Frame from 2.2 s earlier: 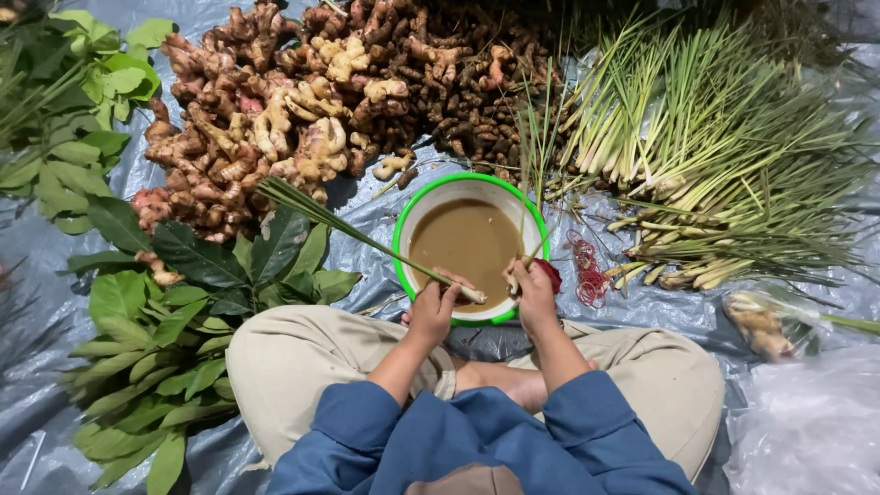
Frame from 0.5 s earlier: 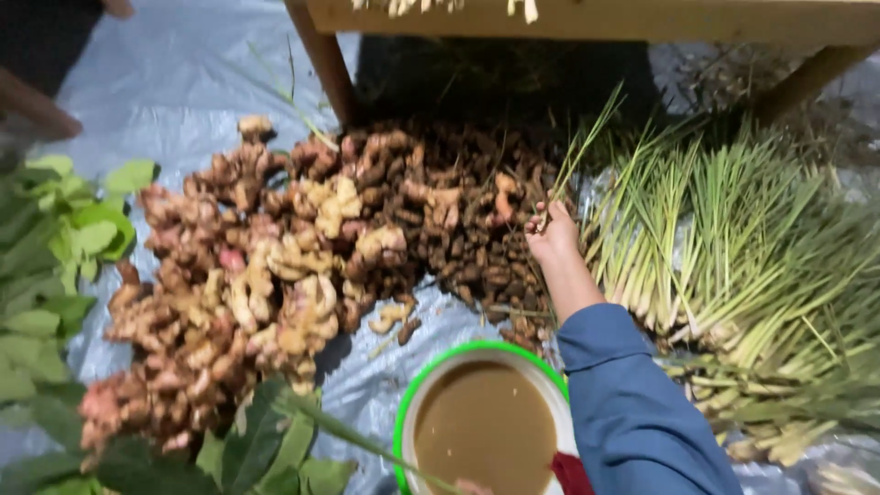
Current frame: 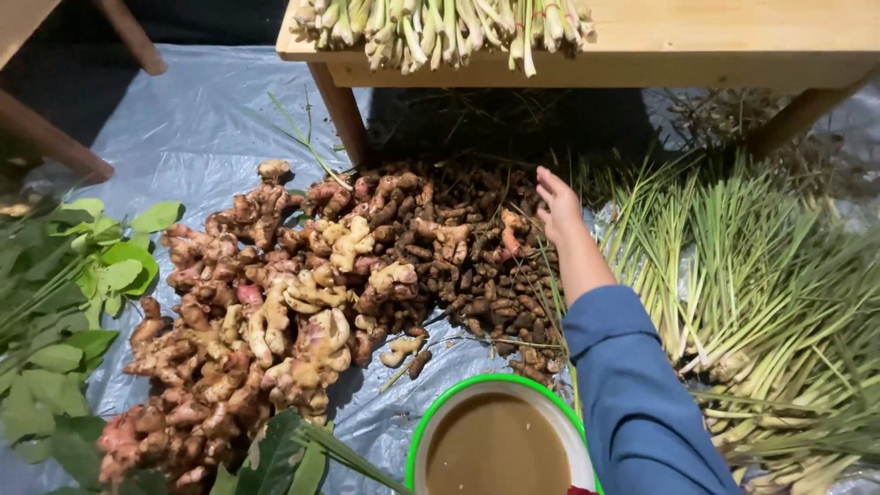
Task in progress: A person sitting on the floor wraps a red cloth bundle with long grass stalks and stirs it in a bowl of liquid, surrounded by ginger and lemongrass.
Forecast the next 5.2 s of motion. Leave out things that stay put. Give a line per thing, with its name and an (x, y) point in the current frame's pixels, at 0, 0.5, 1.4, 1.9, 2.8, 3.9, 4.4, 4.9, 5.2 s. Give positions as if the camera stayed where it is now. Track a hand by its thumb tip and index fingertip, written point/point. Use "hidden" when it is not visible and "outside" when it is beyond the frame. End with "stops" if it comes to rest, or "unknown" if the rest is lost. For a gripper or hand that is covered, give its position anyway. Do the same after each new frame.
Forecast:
lemongrass stalk: hidden outside outside outside outside outside outside (437, 487) (452, 480)
red cloth: (582, 491) (582, 491) (582, 491) (582, 491) (582, 491) outside outside outside outside
right hand: (548, 169)/(541, 165) (548, 311)/(536, 306) outside outside outside outside outside outside outside

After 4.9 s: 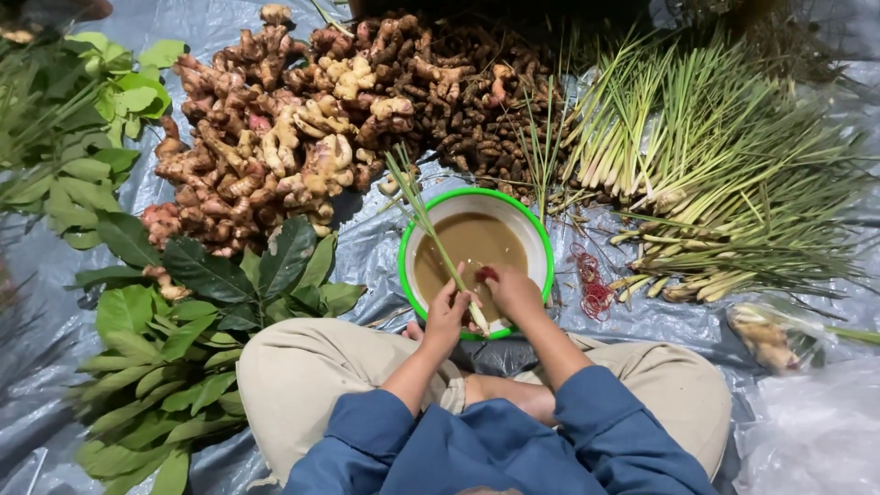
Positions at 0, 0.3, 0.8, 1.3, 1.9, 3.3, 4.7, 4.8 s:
lemongrass stalk: (436, 242) (447, 238) (472, 241) (481, 242) (507, 246) (475, 241) (465, 233) (464, 233)
red cloth: (487, 275) (506, 289) (472, 296) (467, 303) (500, 283) (516, 304) (486, 295) (480, 301)
left hand: (467, 290)/(461, 265) (457, 281)/(458, 262) (459, 284)/(471, 287) (459, 291)/(466, 278) (473, 295)/(486, 290) (454, 286)/(463, 273) stops
right hand: (485, 282)/(487, 272) (499, 273)/(496, 265) (466, 317)/(460, 300) (460, 320)/(455, 314) (493, 274)/(491, 264) (524, 257)/(520, 282) (470, 296)/(480, 282) (462, 308)/(469, 291)

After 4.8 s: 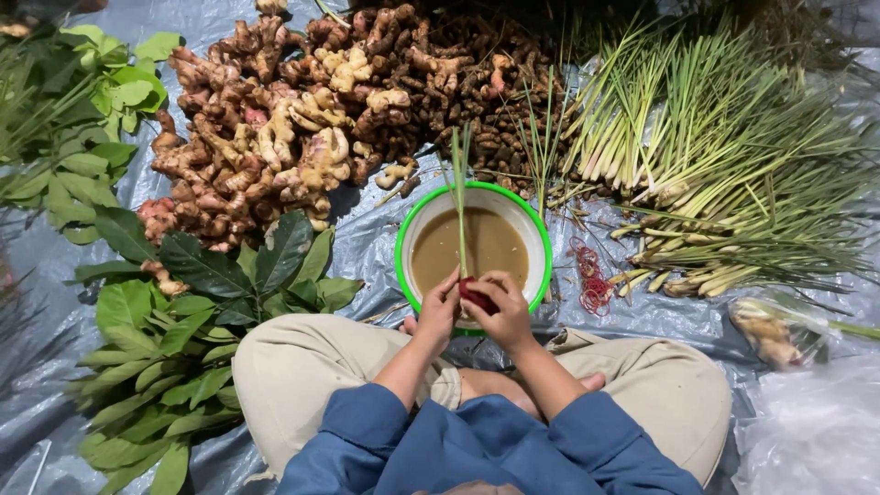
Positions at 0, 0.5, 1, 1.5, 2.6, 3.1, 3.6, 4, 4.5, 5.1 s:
lemongrass stalk: (462, 227) (487, 223) (511, 231) (510, 227) (528, 206) (541, 222) (540, 226) (538, 232) (524, 230) (547, 250)
red cloth: (477, 296) (466, 296) (485, 280) (525, 275) (493, 291) (492, 309) (503, 299) (513, 290) (499, 307) (529, 286)
left hand: (460, 284)/(457, 263) (461, 285)/(465, 268) (468, 292)/(476, 278) (475, 298)/(479, 277) (468, 291)/(461, 267) (481, 311)/(479, 297) (485, 313)/(484, 295) (489, 318)/(491, 303) (483, 316)/(485, 309) (489, 323)/(494, 316)
right hand: (460, 302)/(467, 285) (463, 306)/(456, 302) (481, 288)/(476, 284) (545, 257)/(551, 252) (498, 282)/(497, 266) (479, 312)/(486, 290) (497, 286)/(499, 282) (512, 272)/(512, 272) (493, 288)/(496, 289) (529, 264)/(528, 269)

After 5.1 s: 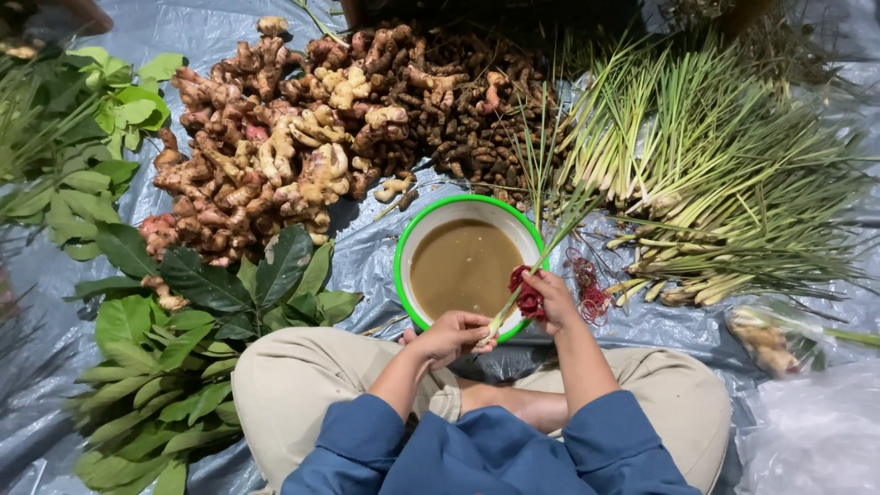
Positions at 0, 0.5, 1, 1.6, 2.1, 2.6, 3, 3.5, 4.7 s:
lemongrass stalk: (543, 257) (527, 237) (526, 237) (536, 247) (493, 226) (497, 214) (449, 193) (479, 212) (517, 216)
red cloth: (527, 293) (501, 299) (501, 308) (515, 300) (538, 274) (502, 300) (506, 300) (486, 299) (514, 306)
left hand: (488, 331)/(492, 324) (484, 319)/(487, 312) (483, 319)/(485, 312) (487, 323)/(491, 315) (486, 329)/(487, 308) (478, 317)/(476, 298) (464, 304)/(464, 287) (476, 312)/(471, 289) (479, 311)/(475, 291)
right hand: (526, 271)/(525, 276) (502, 274)/(501, 281) (495, 287)/(500, 294) (510, 277)/(513, 286) (546, 264)/(549, 258) (503, 292)/(513, 281) (525, 313)/(525, 292) (472, 316)/(486, 298) (512, 292)/(514, 290)

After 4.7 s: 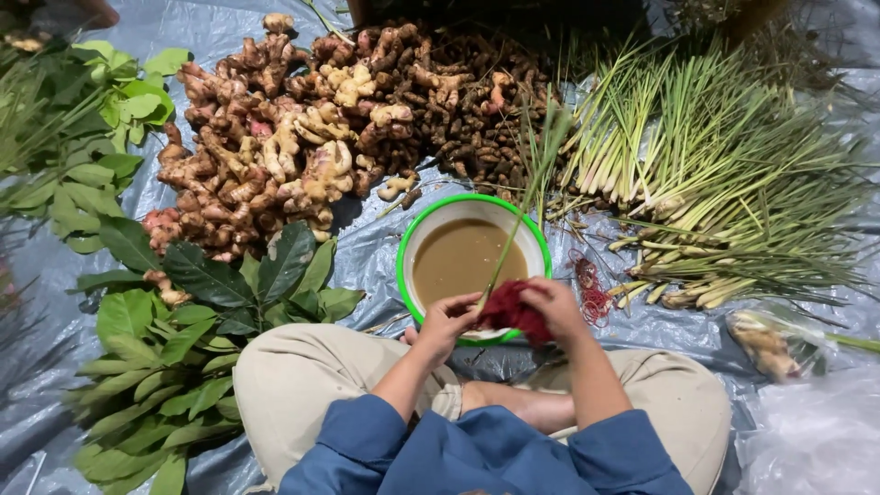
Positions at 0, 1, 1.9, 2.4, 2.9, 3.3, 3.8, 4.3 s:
lemongrass stalk: (520, 220) (519, 216) (520, 216) (529, 215) (553, 221) (508, 201) (431, 221) (487, 226)
red cloth: (514, 309) (498, 306) (502, 314) (499, 308) (488, 309) (512, 307) (493, 318) (511, 356)
left hand: (480, 314)/(476, 294) (482, 317)/(479, 296) (482, 316)/(480, 296) (489, 324)/(487, 303) (495, 331)/(490, 313) (485, 325)/(480, 288) (481, 334)/(480, 320) (501, 351)/(499, 342)
right hand: (513, 296)/(515, 294) (511, 302)/(498, 293) (513, 311)/(506, 297) (504, 303)/(504, 294) (492, 306)/(497, 289) (510, 317)/(519, 274) (507, 335)/(501, 297) (537, 297)/(487, 289)

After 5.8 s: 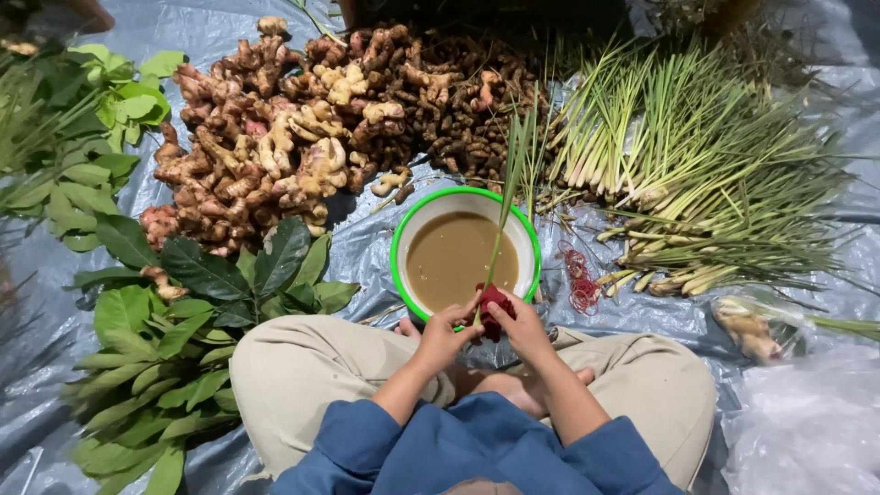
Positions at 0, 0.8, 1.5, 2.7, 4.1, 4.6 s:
lemongrass stalk: (503, 220) (511, 231) (504, 233) (534, 246) (516, 232) (530, 247)
red cloth: (494, 311) (496, 310) (491, 316) (515, 296) (497, 315) (511, 305)
left hand: (488, 334)/(484, 304) (486, 331)/(481, 329) (489, 329)/(475, 339) (492, 328)/(484, 347) stops
right hand: (489, 305)/(484, 291) (488, 295)/(489, 300) (480, 302)/(486, 312) (513, 274)/(513, 281) (486, 298)/(492, 305) (506, 281)/(508, 287)

